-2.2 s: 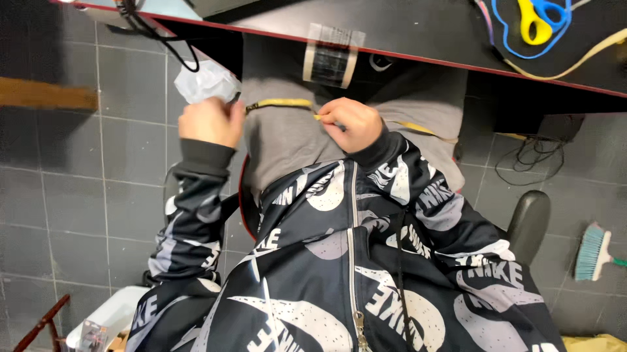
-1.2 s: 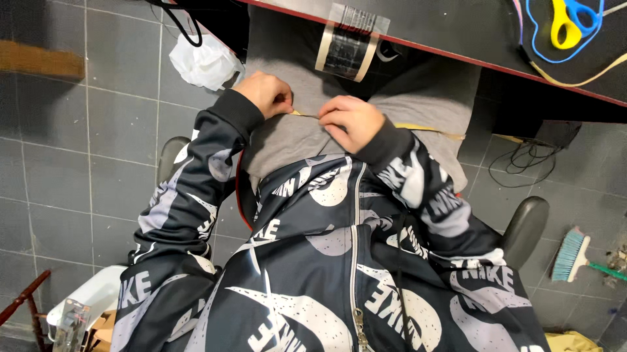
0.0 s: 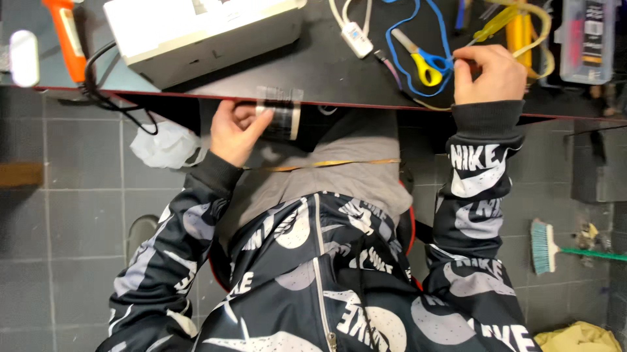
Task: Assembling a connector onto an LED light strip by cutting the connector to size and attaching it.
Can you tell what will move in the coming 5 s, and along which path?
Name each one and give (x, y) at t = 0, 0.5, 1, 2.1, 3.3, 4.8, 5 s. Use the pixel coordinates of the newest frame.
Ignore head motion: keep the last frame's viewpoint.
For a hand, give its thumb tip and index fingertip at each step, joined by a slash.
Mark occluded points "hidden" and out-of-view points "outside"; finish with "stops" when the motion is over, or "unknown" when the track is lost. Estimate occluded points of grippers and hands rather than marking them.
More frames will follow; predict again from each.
roll of printed clear tape: (278, 121) (276, 128) (279, 130) (280, 149) (281, 158) stops
yellow and blue scissors: (421, 57) (420, 57) (456, 62) (330, 131) (324, 131) (330, 134) (330, 134)
left hand: (268, 113)/(244, 116) (276, 117)/(269, 109) (274, 112)/(272, 112) (276, 120)/(277, 125) (280, 130)/(281, 133) stops
right hand: (464, 61)/(456, 55) (429, 69)/(431, 57) (460, 81)/(464, 55) (344, 144)/(357, 141) (334, 140)/(343, 147) (339, 151)/(353, 142) (339, 151)/(357, 142)

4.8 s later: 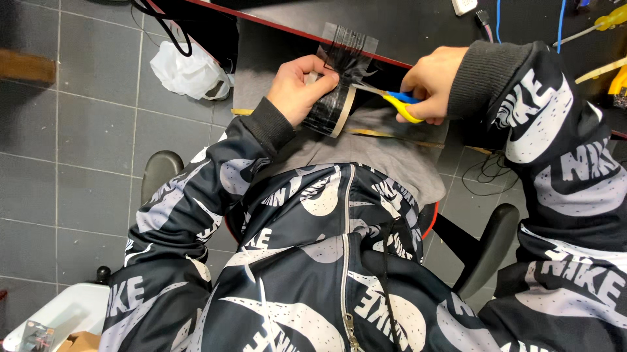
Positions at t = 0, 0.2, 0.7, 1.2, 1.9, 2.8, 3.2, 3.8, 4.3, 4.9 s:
yellow LED light strip: (355, 131) (355, 131) (355, 131) (355, 131) (355, 131) (355, 131) (355, 131) (307, 120) (300, 114) (327, 127)
roll of printed clear tape: (329, 110) (328, 106) (336, 125) (365, 136) outside outside hidden hidden hidden hidden
yellow and blue scissors: (391, 97) (391, 97) (425, 87) (597, 1) (555, 35) (548, 41) stops
left hand: (335, 76)/(334, 81) (334, 73)/(333, 78) (342, 96)/(341, 102) (374, 115)/(377, 112) outside outside (294, 94)/(298, 85) (275, 120)/(279, 106) (285, 120)/(279, 114) (279, 122)/(280, 127)
right hand: (398, 119)/(415, 112) (398, 119)/(421, 113) (438, 108)/(441, 81) (601, 18)/(608, 19) (570, 52)/(569, 41) (488, 119)/(483, 120) (388, 122)/(389, 112) (303, 127)/(302, 111) (307, 112)/(307, 116) (359, 72)/(353, 60)

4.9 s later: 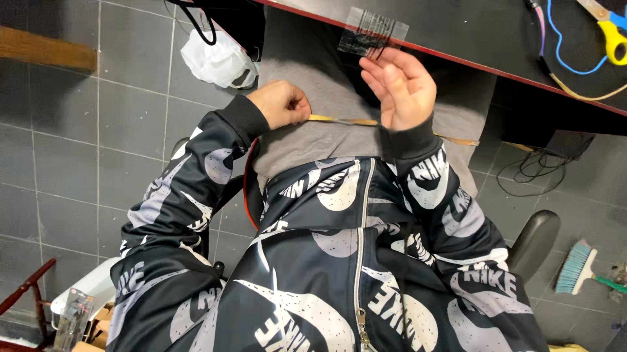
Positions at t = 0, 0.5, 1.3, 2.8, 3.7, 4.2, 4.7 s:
yellow LED light strip: (353, 121) (352, 124) (357, 127) (373, 108) (350, 110) (351, 112) (354, 117)
piece of printed clear tape: (372, 33) (372, 36) (372, 38) (372, 38) (376, 36) (355, 71) (296, 141)
left hand: (304, 116)/(304, 121) (300, 121)/(312, 124) (310, 117)/(312, 108) (287, 101)/(289, 86) (298, 118)/(294, 106) (302, 121)/(298, 109) (295, 122)/(296, 120)
right hand: (389, 65)/(384, 51) (388, 49)/(388, 51) (415, 144)/(409, 143) (480, 131)/(483, 125) (392, 49)/(390, 45) (364, 82)/(384, 36) (299, 148)/(305, 114)

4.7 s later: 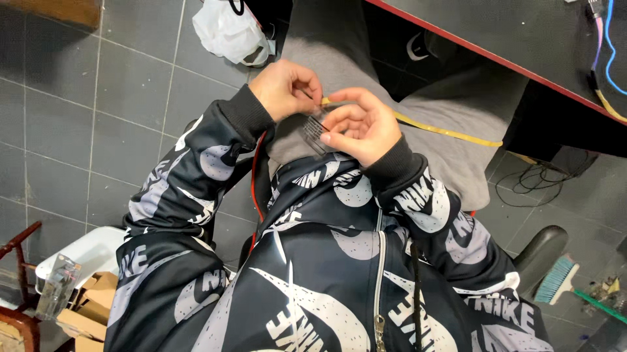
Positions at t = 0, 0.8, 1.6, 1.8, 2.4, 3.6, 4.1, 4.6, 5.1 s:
yellow LED light strip: (377, 110) (346, 93) (358, 89) (356, 91) (359, 91) (369, 85) (372, 84) (377, 82) (381, 94)
piece of printed clear tape: (317, 129) (328, 111) (334, 111) (335, 112) (334, 114) (335, 116) (331, 117) (329, 108) (324, 112)
left hand: (317, 108)/(319, 106) (330, 104)/(331, 95) (331, 99)/(338, 92) (332, 102)/(340, 96) (323, 107)/(341, 95) (331, 100)/(339, 89) (331, 92)/(340, 91) (332, 95)/(334, 93) (325, 99)/(324, 90)
right hand: (321, 137)/(331, 101) (338, 109)/(349, 97) (347, 98)/(349, 100) (346, 96)/(349, 101) (343, 95)/(349, 103) (341, 96)/(348, 106) (341, 98)/(346, 104) (343, 95)/(343, 100) (352, 121)/(352, 117)

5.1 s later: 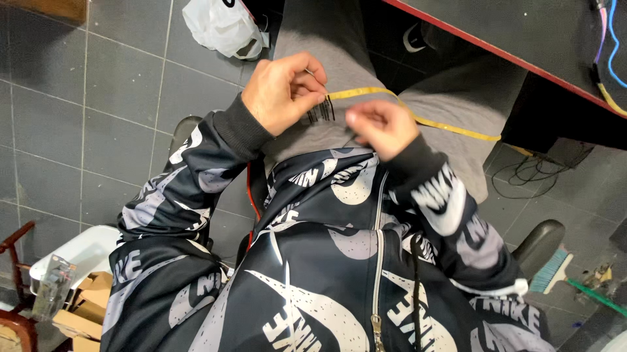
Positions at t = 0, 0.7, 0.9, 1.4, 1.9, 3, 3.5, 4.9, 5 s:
yellow LED light strip: (378, 91) (370, 102) (373, 101) (355, 98) (351, 98) (354, 101) (362, 108) (376, 121) (377, 121)
piece of printed clear tape: (319, 110) (331, 117) (334, 117) (336, 114) (338, 108) (343, 100) (342, 90) (349, 100) (348, 102)
left hand: (320, 96)/(320, 86) (330, 108)/(333, 93) (324, 107)/(331, 98) (334, 99)/(334, 99) (337, 104)/(338, 95) (330, 90)/(336, 93) (323, 93)/(336, 94) (343, 120)/(349, 61) (343, 121)/(350, 63)
right hand: (349, 118)/(348, 114) (350, 100)/(346, 99) (357, 100)/(352, 99) (361, 97)/(352, 98) (353, 102)/(355, 94) (359, 99)/(359, 99) (358, 101)/(360, 102) (351, 132)/(352, 111) (351, 128)/(352, 110)

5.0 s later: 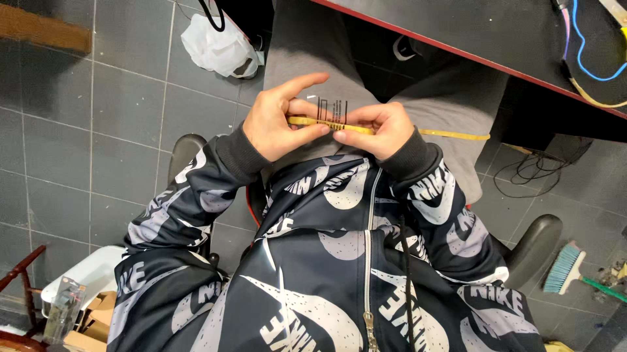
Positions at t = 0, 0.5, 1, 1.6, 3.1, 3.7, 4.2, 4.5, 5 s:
yellow LED light strip: (361, 129) (360, 125) (362, 124) (361, 115) (369, 125) (363, 121) (366, 120) (367, 121) (367, 126)
piece of printed clear tape: (332, 112) (332, 110) (330, 110) (331, 108) (336, 122) (336, 120) (337, 128) (337, 131) (324, 129)
left hand: (328, 131)/(330, 77) (328, 134)/(324, 77) (328, 127)/(324, 88) (332, 127)/(329, 108) (329, 120)/(333, 121) (328, 123)/(333, 122) (332, 133)/(338, 120) (331, 130)/(337, 117) (311, 136)/(337, 107)
right hand: (337, 137)/(337, 120) (334, 132)/(337, 123) (334, 125)/(337, 121) (339, 122)/(340, 107) (342, 122)/(345, 118) (342, 120)/(345, 121) (343, 122)/(346, 119) (350, 123)/(347, 117) (354, 126)/(351, 112)

